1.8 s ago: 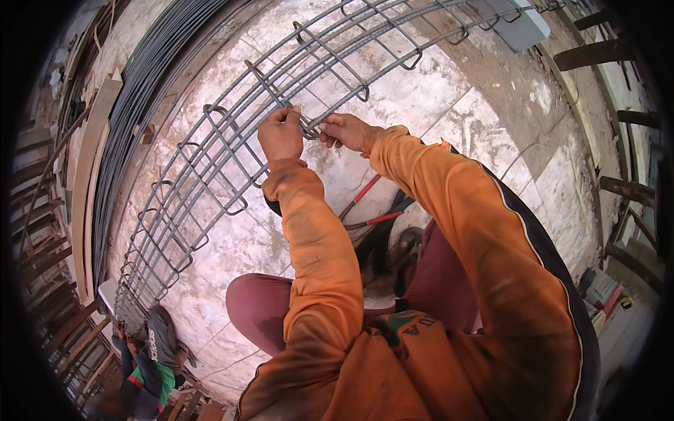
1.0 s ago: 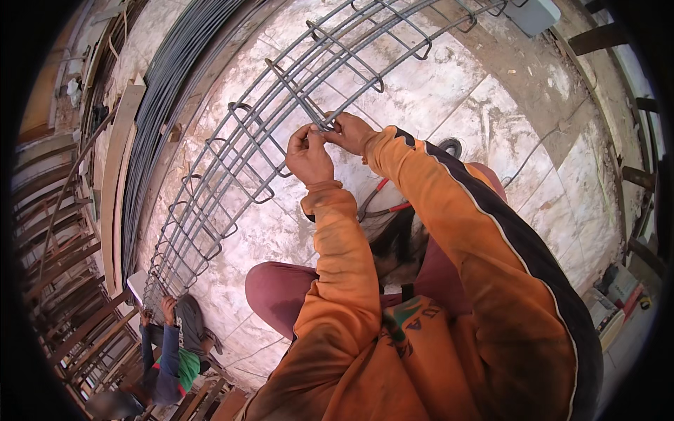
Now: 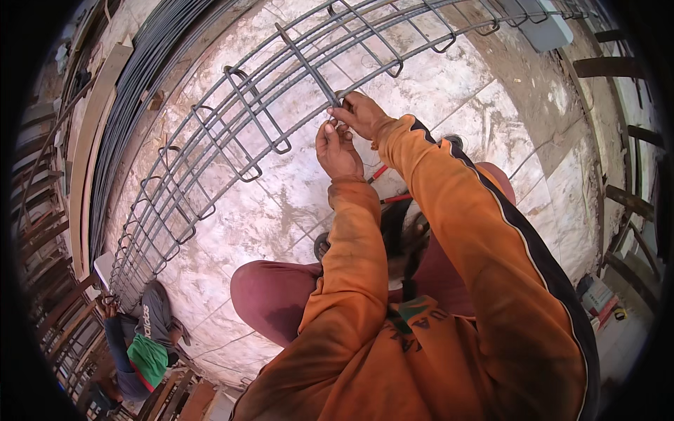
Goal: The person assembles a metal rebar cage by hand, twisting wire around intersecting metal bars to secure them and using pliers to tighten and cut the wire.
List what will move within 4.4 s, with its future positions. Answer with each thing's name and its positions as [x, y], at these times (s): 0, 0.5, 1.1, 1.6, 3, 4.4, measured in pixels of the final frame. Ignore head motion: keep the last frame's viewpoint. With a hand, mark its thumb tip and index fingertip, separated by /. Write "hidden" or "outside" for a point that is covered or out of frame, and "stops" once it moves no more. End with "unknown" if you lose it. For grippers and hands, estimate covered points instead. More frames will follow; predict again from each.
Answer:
thin piece of tie wire: [335, 119] [330, 111] [335, 106] [324, 108] [338, 99] [331, 97]
left hand: [325, 126]/[328, 122] [319, 110]/[326, 108] [324, 104]/[327, 96] [314, 97]/[314, 95] [333, 98]/[332, 95] [328, 99]/[328, 87]
right hand: [327, 112]/[341, 112] [331, 112]/[337, 104] [331, 113]/[345, 92] [331, 110]/[350, 107] [344, 106]/[342, 105] [324, 87]/[348, 95]

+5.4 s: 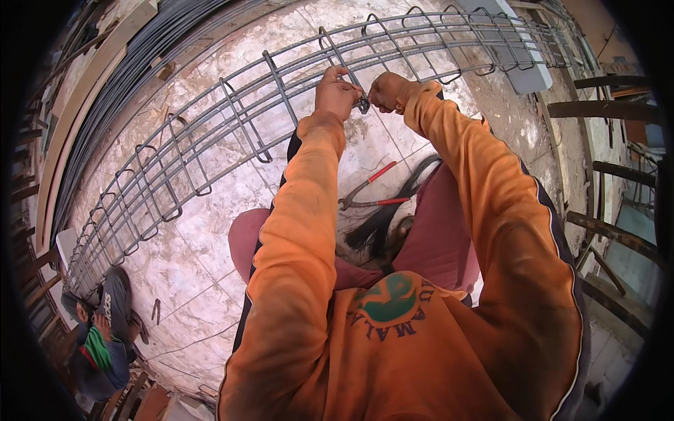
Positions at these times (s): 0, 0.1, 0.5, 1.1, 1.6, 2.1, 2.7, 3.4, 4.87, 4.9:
red-handled pliers: [366, 194] [366, 194] [366, 194] [366, 194] [366, 194] [366, 194] [366, 194] [366, 194] [511, 160] [523, 155]
thin piece of tie wire: [362, 102] [364, 100] [356, 95] [360, 104] [362, 103] [364, 107] [383, 131] [375, 131] stops
left hand: [359, 92]/[349, 74] [363, 90]/[363, 72] [344, 72]/[350, 67] [341, 83]/[352, 83] [341, 84]/[357, 87] [339, 85]/[354, 88] [340, 106]/[347, 109] [393, 174]/[394, 166] [508, 195]/[515, 192] [527, 201]/[531, 197]
right hand: [372, 104]/[374, 106] [371, 104]/[373, 109] [368, 109]/[359, 97] [368, 107]/[373, 96] [368, 107]/[378, 103] [367, 102]/[377, 111] [462, 115]/[457, 121] [436, 182]/[439, 175] [489, 171]/[475, 175] [503, 172]/[490, 174]

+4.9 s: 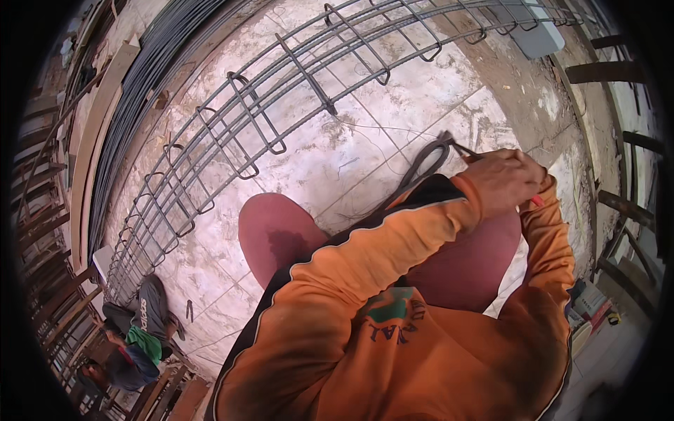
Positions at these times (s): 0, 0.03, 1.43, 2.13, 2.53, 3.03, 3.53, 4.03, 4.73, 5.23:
red-handled pliers: [479, 162] [495, 157] [340, 111] [324, 110] [319, 96] [324, 76] [344, 84] [337, 78] [343, 87] [341, 71]
left hand: [508, 192]/[518, 189] [530, 202]/[536, 196] [376, 99]/[387, 96] [338, 83]/[366, 78] [340, 68]/[365, 58] [342, 61]/[369, 43] [351, 65]/[363, 58] [358, 66]/[349, 64] [344, 69]/[359, 65] [348, 58]/[359, 56]
right hand: [492, 159]/[478, 164] [508, 161]/[494, 162] [369, 92]/[357, 83] [364, 91]/[342, 83] [373, 55]/[329, 54] [359, 40]/[343, 30] [408, 69]/[419, 71] [394, 36]/[376, 40] [404, 83]/[414, 73] [394, 30]/[368, 24]

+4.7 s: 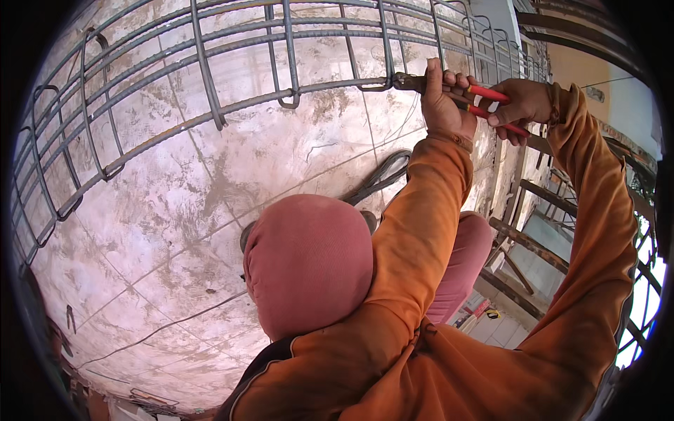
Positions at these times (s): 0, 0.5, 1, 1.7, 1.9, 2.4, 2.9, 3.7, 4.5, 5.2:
red-handled pliers: [461, 96] [445, 71] [457, 92] [451, 89] [471, 99] [458, 95] [472, 104] [489, 156] [378, 162] [373, 157]
thin piece of tie wire: [400, 121] [400, 121] hidden hidden hidden hidden hidden [463, 131] [411, 147] [305, 187]
left hand: [429, 63]/[442, 70] [419, 49]/[436, 58] [433, 60]/[441, 62] [430, 63]/[444, 64] [424, 66]/[445, 74] [425, 66]/[447, 71] [422, 71]/[440, 70] [486, 146]/[478, 141] [429, 113]/[406, 146] [385, 231]/[393, 243]
right hand: [497, 126]/[488, 114] [489, 69]/[476, 48] [495, 114]/[497, 113] [497, 115]/[489, 82] [495, 113]/[505, 131] [502, 119]/[492, 93] [503, 132]/[488, 154] [513, 194]/[486, 187] [404, 152]/[405, 148] [391, 256]/[375, 252]

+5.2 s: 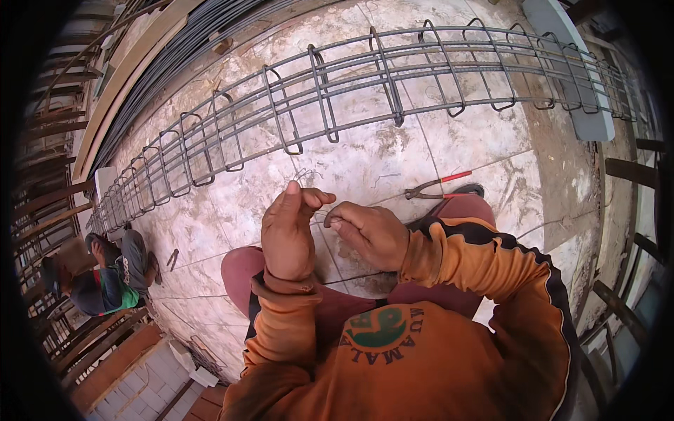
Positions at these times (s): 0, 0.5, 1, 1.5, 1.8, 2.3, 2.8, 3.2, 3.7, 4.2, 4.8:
thin piece of tie wire: [306, 179] [238, 215] [289, 212] [335, 209] hidden hidden hidden [218, 179] [207, 205] [191, 224] [181, 226]
left hand: [291, 184]/[314, 202] [181, 198]/[196, 167] [310, 265]/[329, 248] [296, 223]/[315, 217] [298, 219]/[306, 229] [254, 186]/[259, 156] [235, 157]/[248, 167] [198, 158]/[214, 159] [176, 170]/[184, 167] [141, 194]/[147, 187] [114, 210]/[121, 199]
right hand: [334, 224]/[335, 225] [274, 227]/[263, 243] [459, 188]/[458, 166] [356, 186]/[351, 189] [286, 200]/[290, 201] [295, 168]/[305, 164] [262, 171]/[263, 162] [231, 203]/[231, 190] [230, 228]/[215, 207] [222, 239]/[206, 228] [219, 236]/[200, 231]

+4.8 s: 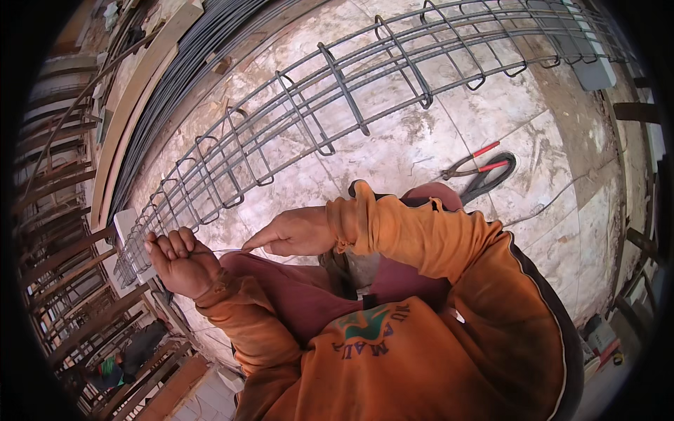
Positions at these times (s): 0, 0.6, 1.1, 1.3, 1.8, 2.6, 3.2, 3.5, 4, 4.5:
thin piece of tie wire: [226, 250] [239, 224] [257, 172] [317, 171] [364, 164] [325, 141] [314, 147] [314, 154] [322, 159] [329, 152]
left hand: [146, 247]/[152, 234] [176, 202]/[187, 191] [212, 153]/[225, 141] [236, 138]/[241, 128] [262, 115]/[270, 110] [322, 127]/[319, 128] [305, 141]/[306, 143] [307, 160]/[309, 157] [318, 168]/[326, 165] [321, 150]/[327, 146]
right hand: [272, 253]/[249, 252] [270, 230]/[253, 226] [289, 194]/[280, 192] [343, 189]/[332, 186] [365, 188]/[361, 180] [336, 150]/[331, 143] [323, 153]/[323, 136] [321, 153]/[323, 135] [325, 153]/[326, 135] [330, 153]/[332, 134]

